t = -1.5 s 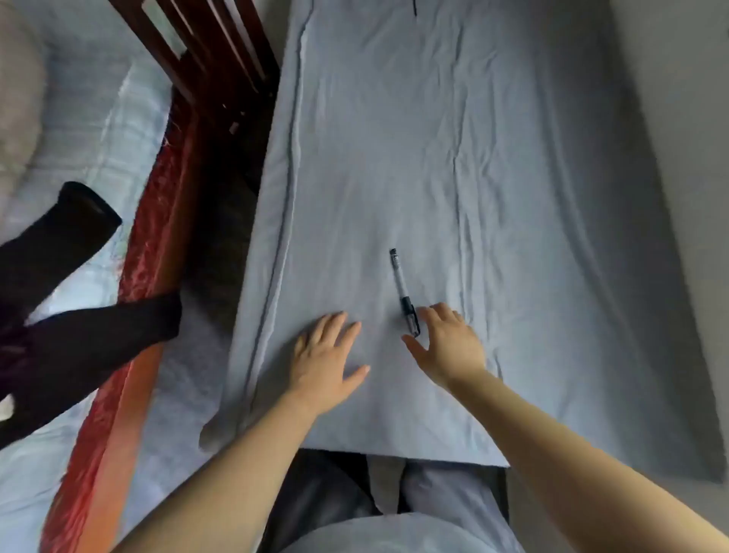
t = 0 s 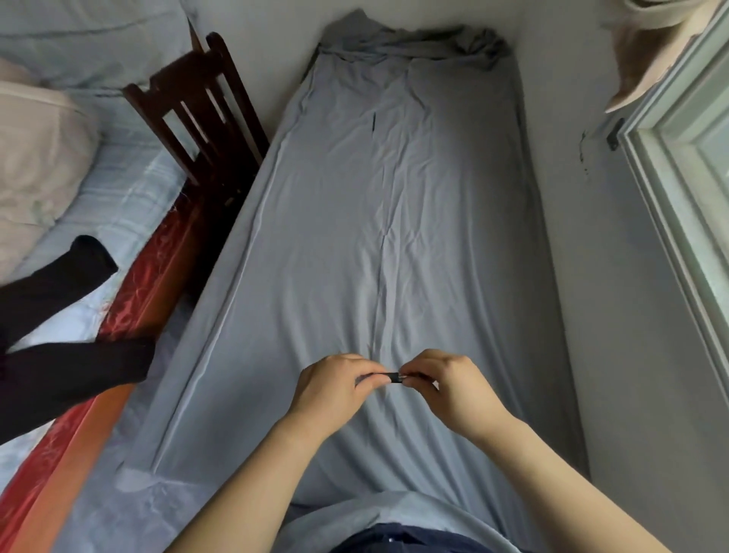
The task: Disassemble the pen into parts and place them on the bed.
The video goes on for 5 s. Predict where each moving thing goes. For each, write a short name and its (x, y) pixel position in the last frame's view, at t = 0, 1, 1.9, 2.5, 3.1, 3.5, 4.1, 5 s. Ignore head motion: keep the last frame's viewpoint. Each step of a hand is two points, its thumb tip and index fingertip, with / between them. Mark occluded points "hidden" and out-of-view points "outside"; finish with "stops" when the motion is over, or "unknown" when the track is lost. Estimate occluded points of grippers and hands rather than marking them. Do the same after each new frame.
clear pen barrel with black grip: (376, 377) (339, 400) (406, 403) (393, 416) (387, 414) (371, 392) (346, 426) (391, 403)
small silver pen tip cone: hidden (369, 401) (430, 404) (420, 412) (423, 411) (425, 388) (418, 384) (409, 380)
nearly empty clear ink cartridge: hidden hidden hidden hidden hidden (406, 389) (377, 425) (428, 400)
left hand: (389, 374)/(391, 370) (351, 406)/(349, 403) (414, 403)/(421, 392) (407, 417)/(409, 405) (401, 417)/(404, 399) (382, 395)/(383, 388) (355, 433)/(357, 428) (400, 404)/(404, 397)
right hand: (405, 374)/(400, 375) (421, 412)/(425, 376) (431, 405)/(429, 406) (417, 414)/(421, 406) (417, 418)/(419, 416) (425, 392)/(425, 392) (417, 403)/(411, 380) (434, 404)/(432, 399)

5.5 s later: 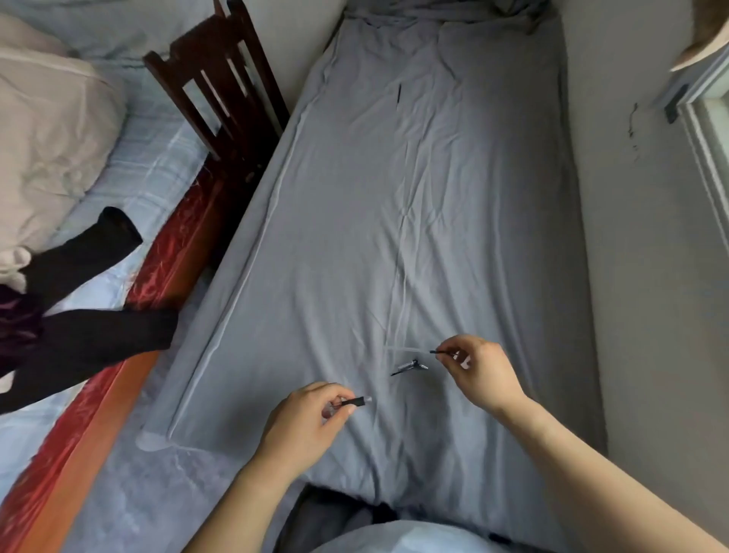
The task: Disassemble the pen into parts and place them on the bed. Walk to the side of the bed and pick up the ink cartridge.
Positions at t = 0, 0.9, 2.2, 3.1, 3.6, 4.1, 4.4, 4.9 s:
clear pen barrel with black grip: (341, 404) (395, 391) (376, 376) stops
nearly empty clear ink cartridge: (419, 350) (395, 354) stops
left hand: (353, 409)/(355, 400) (407, 395)/(409, 389) outside/(18, 548) outside outside outside outside/(18, 130) (153, 59)/(186, 55)
right hand: (439, 357)/(439, 357) (446, 398)/(456, 365) outside/(102, 498) outside outside outside outside/(47, 145) (178, 72)/(208, 66)

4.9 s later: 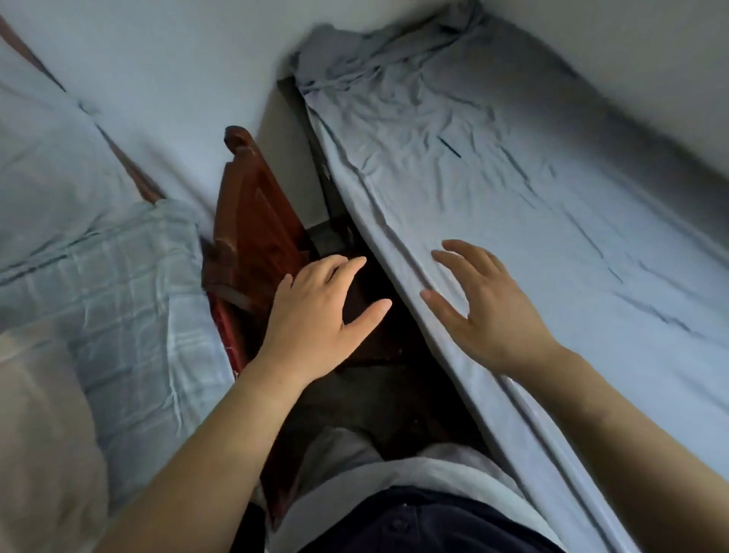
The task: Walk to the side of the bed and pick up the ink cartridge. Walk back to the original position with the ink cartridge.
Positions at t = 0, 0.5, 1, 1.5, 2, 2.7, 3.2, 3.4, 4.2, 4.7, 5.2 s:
full dark ink cartridge: (451, 148) (451, 148) (451, 148) (451, 135) (454, 136) (464, 236) (543, 354) (572, 398) outside hidden hidden
left hand: (384, 298)/(362, 256) (433, 121)/(425, 109) (424, 147)/(421, 131) (423, 152)/(423, 134) (423, 152)/(423, 133) (429, 237)/(425, 208) (497, 339)/(518, 298) (513, 350)/(544, 317) outside unknown
right hand: (426, 292)/(434, 254) (457, 127)/(472, 113) (451, 140)/(457, 134) (447, 131)/(454, 132) (457, 134)/(458, 138) (468, 241)/(467, 240) (544, 363)/(542, 359) (567, 408)/(567, 405) outside unknown

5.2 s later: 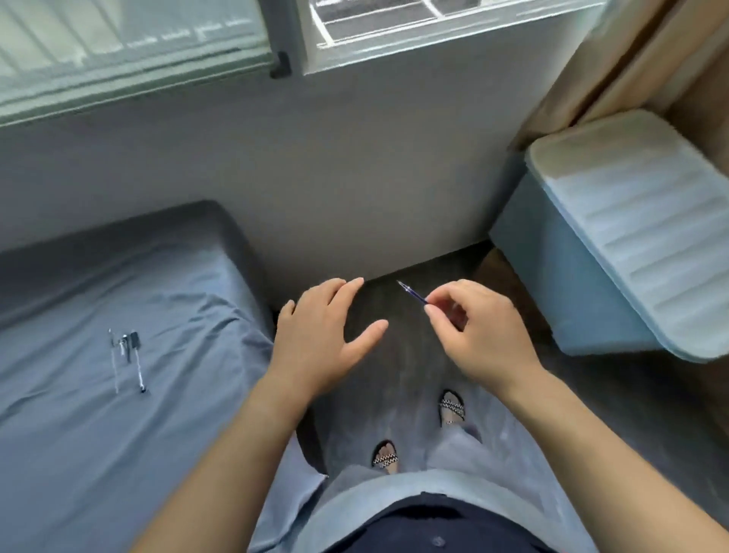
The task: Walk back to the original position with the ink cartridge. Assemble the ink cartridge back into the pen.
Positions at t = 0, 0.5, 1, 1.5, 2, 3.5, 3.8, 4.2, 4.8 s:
clear pen barrel with black grip: (138, 361) (138, 361) (138, 361) (138, 361) (145, 345) (97, 345) (96, 339) (89, 339) (83, 338)
full dark ink cartridge: (419, 296) (283, 238) (141, 268) (129, 292) (148, 299) (88, 283) (87, 275) (82, 278) (74, 286)
left hand: (382, 318)/(361, 277) (282, 270)/(243, 265) (132, 326)/(109, 343) (146, 336)/(129, 353) (149, 337)/(141, 346) (91, 338)/(88, 336) (91, 332)/(88, 328) (85, 333)/(79, 328) (82, 327)/(73, 325)
right hand: (430, 308)/(429, 310) (297, 237)/(296, 239) (151, 267)/(136, 267) (141, 286)/(138, 296) (143, 293)/(137, 306) (88, 280)/(91, 284) (88, 271)/(91, 275) (83, 275)/(87, 279) (80, 274)/(62, 277)

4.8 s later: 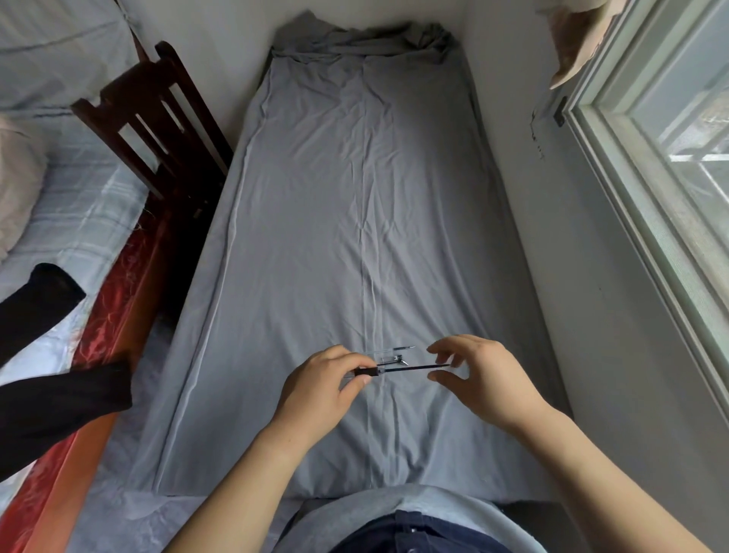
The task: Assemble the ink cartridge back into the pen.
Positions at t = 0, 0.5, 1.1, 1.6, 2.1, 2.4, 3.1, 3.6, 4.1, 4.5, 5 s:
clear pen barrel with black grip: (360, 372) (353, 378) (351, 389) (356, 408) (349, 420) (335, 427) (269, 462) (253, 474) (242, 469) (264, 447) (299, 409)
small silver pen tip cone: (404, 363) (404, 363) (404, 363) (404, 363) (395, 376) (377, 408) (316, 464) (304, 489) (301, 478) (326, 447) (347, 403)
full dark ink cartridge: (417, 367) (385, 373) (381, 381) (376, 394) (371, 400) (363, 412) (304, 460) (289, 478) (283, 473) (301, 436) (330, 404)
left hand: (368, 375)/(375, 364) (366, 380)/(374, 368) (365, 389)/(372, 377) (366, 407)/(368, 399) (359, 418)/(362, 409) (346, 427)/(347, 414) (280, 467)/(293, 452) (264, 481)/(279, 465) (254, 475)/(271, 459) (275, 450)/(282, 440) (311, 412)/(319, 400)
right hand: (430, 375)/(429, 357) (407, 378)/(406, 361) (390, 384)/(386, 368) (407, 371)/(408, 366) (399, 378)/(401, 376) (378, 413)/(381, 412) (314, 468)/(318, 466) (302, 493)/(306, 492) (296, 485)/(301, 480) (324, 451)/(329, 447) (349, 406)/(352, 406)

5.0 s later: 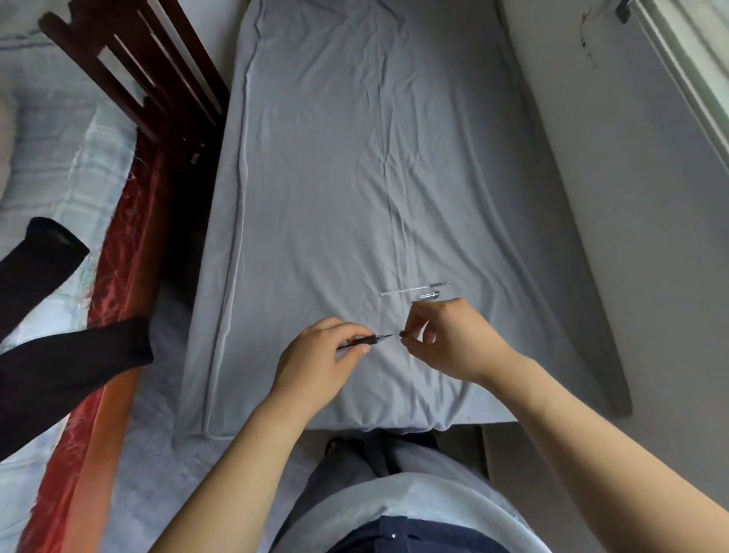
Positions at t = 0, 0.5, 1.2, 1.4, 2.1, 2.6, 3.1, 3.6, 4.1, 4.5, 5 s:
clear pen barrel with black grip: (353, 343) (381, 320) (376, 323) (373, 327) (376, 337) (389, 328) (404, 315) (395, 326) (359, 361) (349, 359) (366, 370)
clear pen cap with black clip: (428, 295) (428, 295) (428, 295) (428, 295) (428, 295) (428, 295) (428, 295) (428, 295) (424, 312) (411, 339) (409, 370)
small silver pen tip cone: (404, 334) (419, 316) (413, 318) (409, 322) (415, 331) (424, 320) (436, 307) (424, 315) (383, 341) (383, 351) hidden
left hand: (366, 345)/(372, 334) (396, 322)/(402, 303) (391, 323)/(398, 311) (389, 325)/(398, 314) (394, 340)/(400, 324) (407, 325)/(399, 323) (420, 313)/(413, 309) (408, 325)/(400, 323) (367, 358)/(367, 360) (361, 360)/(365, 348) (377, 372)/(381, 363)
right hand: (406, 337)/(410, 337) (423, 319)/(423, 317) (406, 328)/(408, 307) (402, 327)/(403, 307) (407, 338)/(408, 316) (423, 337)/(422, 314) (436, 316)/(434, 306) (430, 309)/(428, 306) (424, 315)/(416, 315) (405, 349)/(397, 338) (401, 377)/(398, 362)

